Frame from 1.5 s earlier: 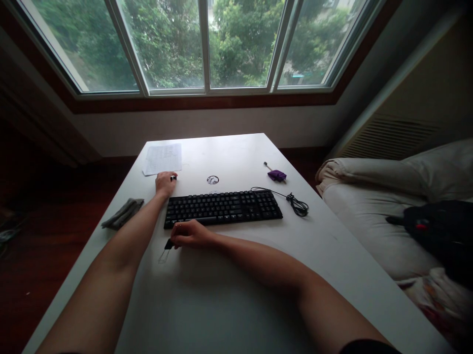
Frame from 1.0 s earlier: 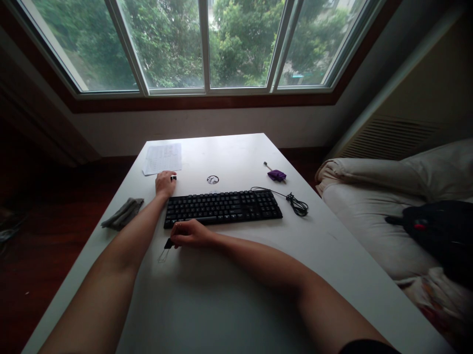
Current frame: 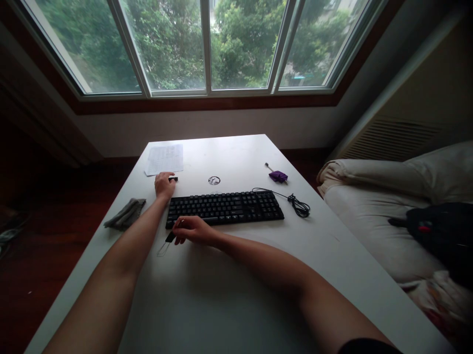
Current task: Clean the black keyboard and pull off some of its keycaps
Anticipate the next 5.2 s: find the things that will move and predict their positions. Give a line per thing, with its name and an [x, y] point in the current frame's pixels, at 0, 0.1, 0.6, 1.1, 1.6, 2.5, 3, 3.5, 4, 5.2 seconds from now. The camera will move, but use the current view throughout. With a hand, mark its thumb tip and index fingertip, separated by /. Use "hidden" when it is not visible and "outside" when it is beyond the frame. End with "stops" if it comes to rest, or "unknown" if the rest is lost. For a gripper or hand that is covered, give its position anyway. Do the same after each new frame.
black wire keycap puller: [170, 238] [171, 227] [194, 186] [192, 184] [189, 186] [200, 187] [200, 189] [200, 191] [197, 198] hidden
black keycap: hidden hidden hidden hidden hidden [191, 194] [192, 195] [192, 196] [178, 189] [180, 178]
left hand: [173, 180]/[175, 175] [172, 180]/[174, 176] [173, 187]/[176, 185] [175, 189]/[178, 187] [179, 198]/[186, 195] [180, 197]/[185, 197] [193, 197]/[197, 193] [193, 198]/[198, 195] [180, 191]/[181, 186] [181, 180]/[183, 177]
right hand: [172, 232]/[175, 232] [175, 222]/[176, 221] [196, 183]/[197, 175] [193, 182]/[189, 169] [188, 189]/[187, 187] [202, 186]/[206, 185] [202, 188]/[206, 187] [202, 191]/[204, 189] [196, 198]/[199, 198] [187, 214]/[190, 213]

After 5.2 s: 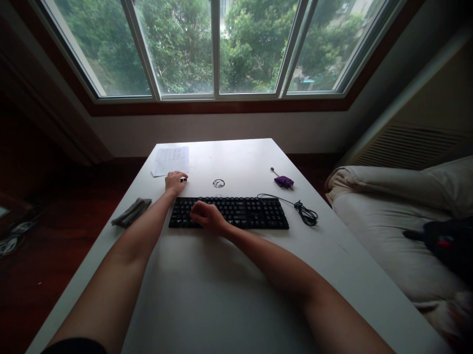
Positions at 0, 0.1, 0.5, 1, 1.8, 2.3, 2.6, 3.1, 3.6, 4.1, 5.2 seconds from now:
black wire keycap puller: hidden hidden hidden hidden [211, 186] [203, 186] [198, 187] [205, 191] [207, 191] [204, 194] [203, 196]
left hand: [186, 182]/[188, 179] [185, 181]/[187, 178] [185, 182]/[186, 178] [185, 182]/[187, 178] [182, 194]/[185, 193] [181, 197]/[186, 195] [181, 197]/[186, 195] [180, 198]/[186, 195] [191, 200]/[195, 194] [196, 202]/[200, 197] [195, 202]/[200, 200]
right hand: [190, 216]/[193, 215] [190, 217]/[193, 215] [190, 216]/[193, 215] [191, 216]/[193, 215] [213, 183]/[214, 180] [204, 184]/[203, 182] [198, 186]/[196, 186] [207, 187]/[208, 189] [210, 188]/[212, 189] [207, 193]/[208, 194] [205, 196]/[206, 196]

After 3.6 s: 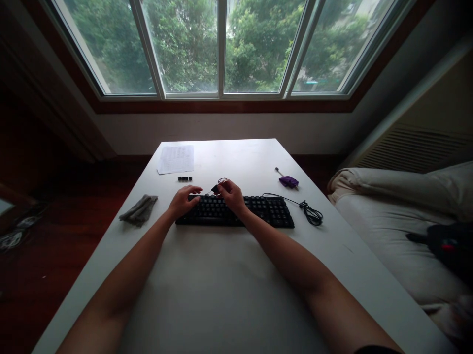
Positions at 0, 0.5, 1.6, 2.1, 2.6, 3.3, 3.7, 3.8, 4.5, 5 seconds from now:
black keycap: [201, 196] [204, 198] [202, 198] [203, 198] [200, 199] [193, 194] [187, 195] [186, 195] [187, 191] [190, 177]
left hand: [198, 198]/[202, 192] [203, 200]/[207, 195] [202, 200]/[207, 198] [202, 201]/[208, 198] [200, 202]/[207, 199] [193, 198]/[201, 192] [191, 196]/[196, 194] [190, 196]/[195, 193] [186, 194]/[191, 189] [191, 180]/[193, 178]
right hand: [218, 186]/[219, 187] [215, 191]/[216, 192] [213, 194]/[214, 194] [212, 196]/[213, 195] [219, 192]/[219, 194] stops

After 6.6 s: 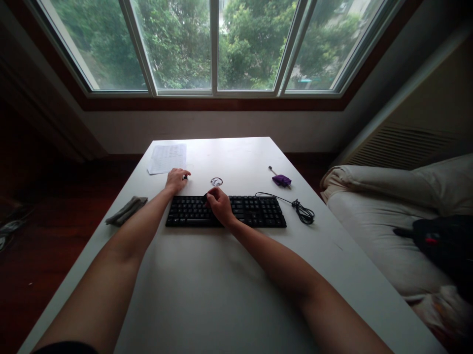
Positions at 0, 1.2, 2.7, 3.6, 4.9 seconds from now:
black wire keycap puller: [205, 197] [210, 185] [200, 194] [205, 195] [209, 194]
left hand: [186, 180]/[191, 176] [195, 201]/[199, 200] [193, 207]/[199, 202] stops
right hand: [209, 194]/[209, 197] [214, 181]/[213, 181] [200, 194]/[199, 195] [205, 194]/[206, 196] [212, 187]/[211, 190]

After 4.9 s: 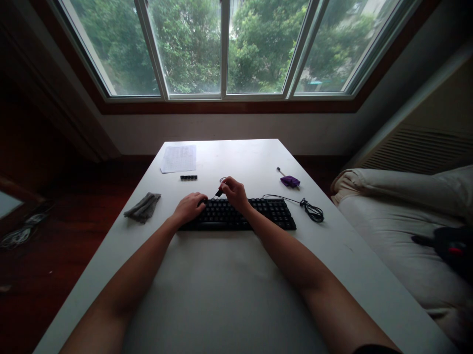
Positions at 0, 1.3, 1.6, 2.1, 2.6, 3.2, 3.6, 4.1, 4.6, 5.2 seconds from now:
black keycap: hidden [204, 199] [205, 199] [205, 200] [205, 200] [204, 199] [202, 198] [195, 195] [193, 183] [200, 176]
left hand: [204, 203]/[208, 200] [206, 202]/[210, 197] [205, 202]/[211, 198] [206, 202]/[210, 197] [206, 202]/[211, 198] [204, 200]/[211, 198] [204, 200]/[210, 197] [199, 194]/[204, 190] [195, 185]/[197, 181] [200, 178]/[204, 175]

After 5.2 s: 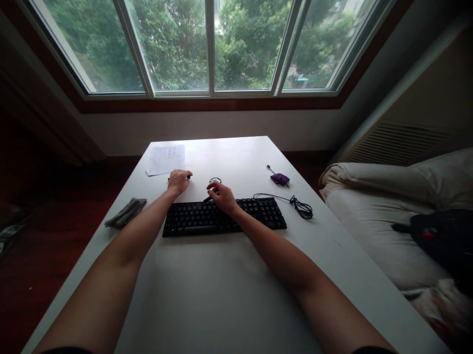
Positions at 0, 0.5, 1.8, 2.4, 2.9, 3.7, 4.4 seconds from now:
black wire keycap puller: [208, 200] [207, 199] [213, 187] [208, 187] [211, 187] [206, 191] [206, 195]
left hand: [189, 179]/[194, 176] [188, 180]/[193, 176] [202, 190]/[204, 189] [201, 196]/[205, 195] [204, 204]/[206, 201] stops
right hand: [210, 192]/[208, 190] [208, 193]/[207, 191] [216, 184]/[215, 183] [210, 187]/[209, 181] [212, 185]/[210, 184] [206, 192]/[204, 190] [202, 195]/[203, 196]

